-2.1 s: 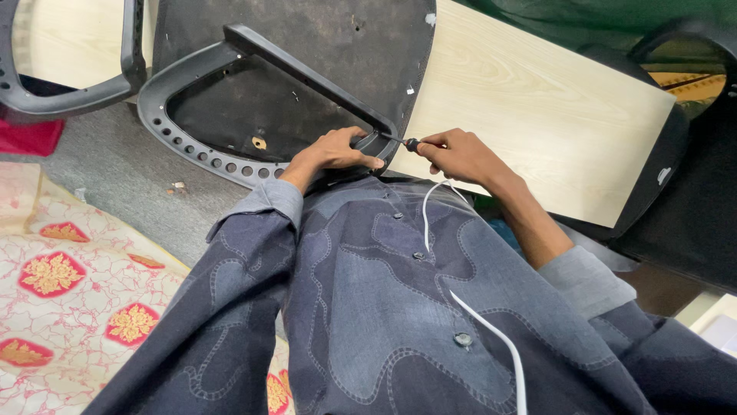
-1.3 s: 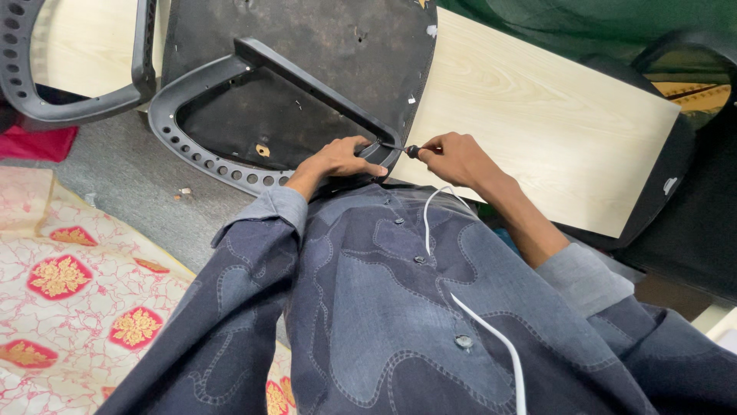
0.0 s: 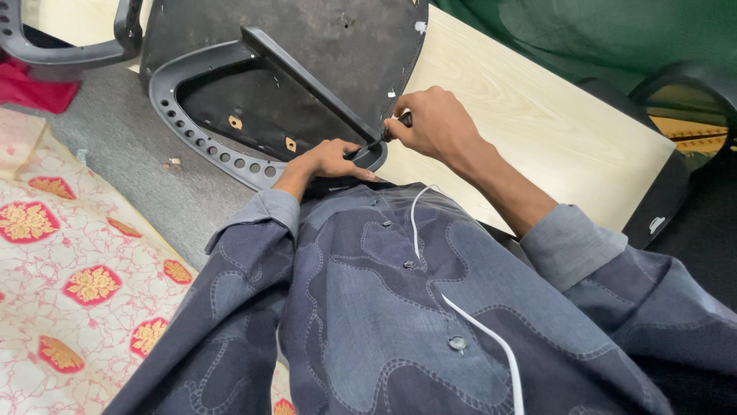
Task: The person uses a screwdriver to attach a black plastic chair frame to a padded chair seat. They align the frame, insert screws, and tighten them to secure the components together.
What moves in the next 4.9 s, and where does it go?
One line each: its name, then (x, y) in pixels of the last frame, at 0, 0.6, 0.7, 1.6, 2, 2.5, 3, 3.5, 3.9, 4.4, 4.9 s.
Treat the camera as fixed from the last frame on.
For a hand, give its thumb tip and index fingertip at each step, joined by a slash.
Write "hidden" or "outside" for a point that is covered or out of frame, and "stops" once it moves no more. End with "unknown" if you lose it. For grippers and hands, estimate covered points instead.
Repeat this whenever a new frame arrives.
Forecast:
black and red screwdriver: (397, 124) (395, 135) (396, 134) (381, 125) (379, 124) (380, 124) (379, 123) (377, 125) (376, 116) stops
black plastic chair armrest frame: (291, 69) (293, 68) (293, 62) (282, 51) (279, 51) (277, 49) (281, 50) (283, 52) (274, 49) stops
left hand: (371, 182)/(364, 155) (378, 175)/(370, 156) (379, 168)/(369, 152) (371, 155)/(354, 143) (345, 167)/(352, 128) (347, 164)/(351, 124) (346, 165)/(348, 135) (341, 164)/(348, 135) (349, 170)/(349, 122) stops
right hand: (388, 125)/(397, 118) (409, 146)/(397, 123) (408, 138)/(400, 121) (382, 100)/(397, 139) (378, 130)/(389, 136) (368, 121)/(391, 121) (373, 120)/(383, 126) (370, 131)/(381, 110) (371, 113)/(382, 122) (376, 122)/(379, 106) (374, 114)/(380, 129)

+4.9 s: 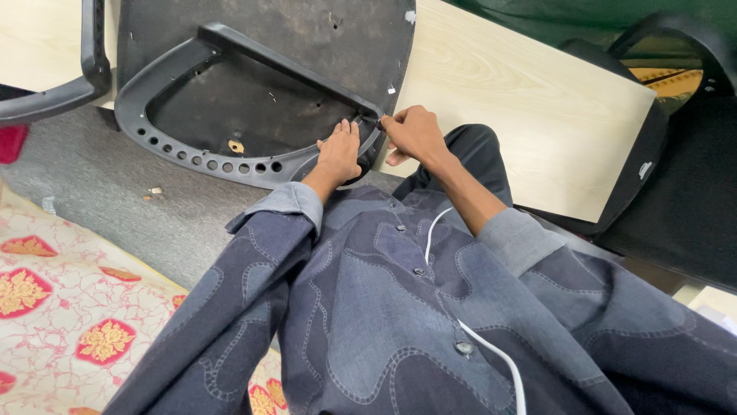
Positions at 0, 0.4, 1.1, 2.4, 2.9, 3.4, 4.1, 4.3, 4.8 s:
right hand: (385, 119)/(390, 132) (385, 132)/(384, 115) (385, 136)/(392, 114) (388, 123)/(393, 137) (395, 105)/(395, 132) (387, 123)/(392, 125) (391, 135)/(389, 126) (380, 135)/(397, 137) (393, 150)/(395, 133)

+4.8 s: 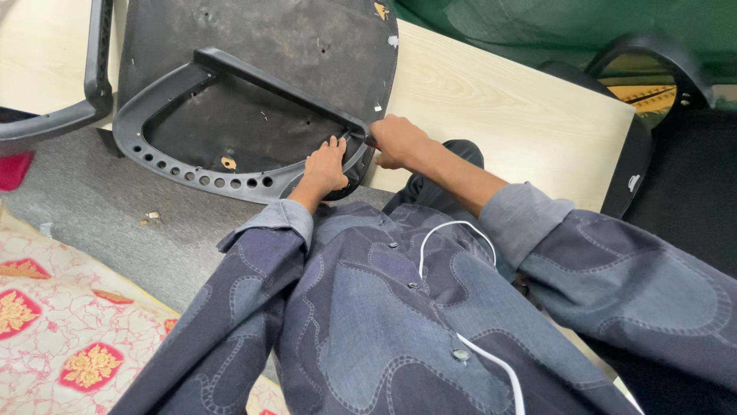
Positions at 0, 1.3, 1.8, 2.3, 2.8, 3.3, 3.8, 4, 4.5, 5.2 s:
left hand: (338, 179)/(341, 137) (344, 179)/(341, 145) (360, 130)/(373, 134) (364, 120)/(369, 136) (366, 127)/(370, 132) (364, 127)/(370, 137) (363, 123)/(365, 138) (361, 126)/(372, 138) (364, 125)/(366, 139) (357, 126)/(360, 141)
right hand: (380, 160)/(382, 145) (374, 135)/(386, 140) (363, 128)/(389, 146) (369, 134)/(386, 142) (375, 142)/(381, 136) (365, 126)/(378, 150) (369, 129)/(383, 146) (368, 129)/(384, 152) (367, 141)/(386, 142) (363, 142)/(382, 138)

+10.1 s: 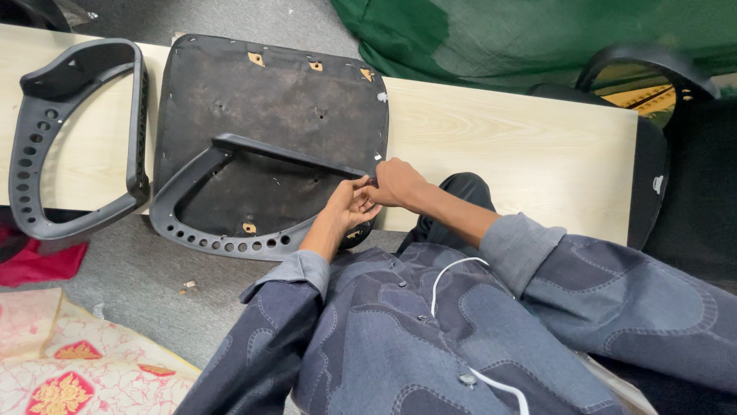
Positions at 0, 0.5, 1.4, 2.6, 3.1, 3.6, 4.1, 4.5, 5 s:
right hand: (367, 190)/(386, 185) (364, 183)/(390, 185) (372, 194)/(387, 189) (370, 168)/(391, 181) (368, 185)/(385, 185) (373, 192)/(389, 187) (373, 190)/(385, 184) (370, 173)/(388, 194) (374, 189)/(386, 181)

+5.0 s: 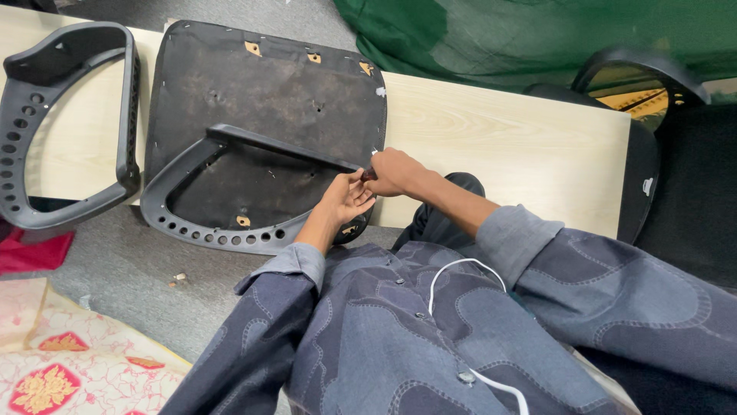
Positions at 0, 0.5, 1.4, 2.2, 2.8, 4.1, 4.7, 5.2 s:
right hand: (371, 184)/(383, 176) (371, 191)/(381, 187) (368, 184)/(383, 194) (367, 189)/(373, 185) (364, 187)/(381, 182) (371, 189)/(384, 181) (371, 188)/(382, 181) (364, 178)/(384, 187)

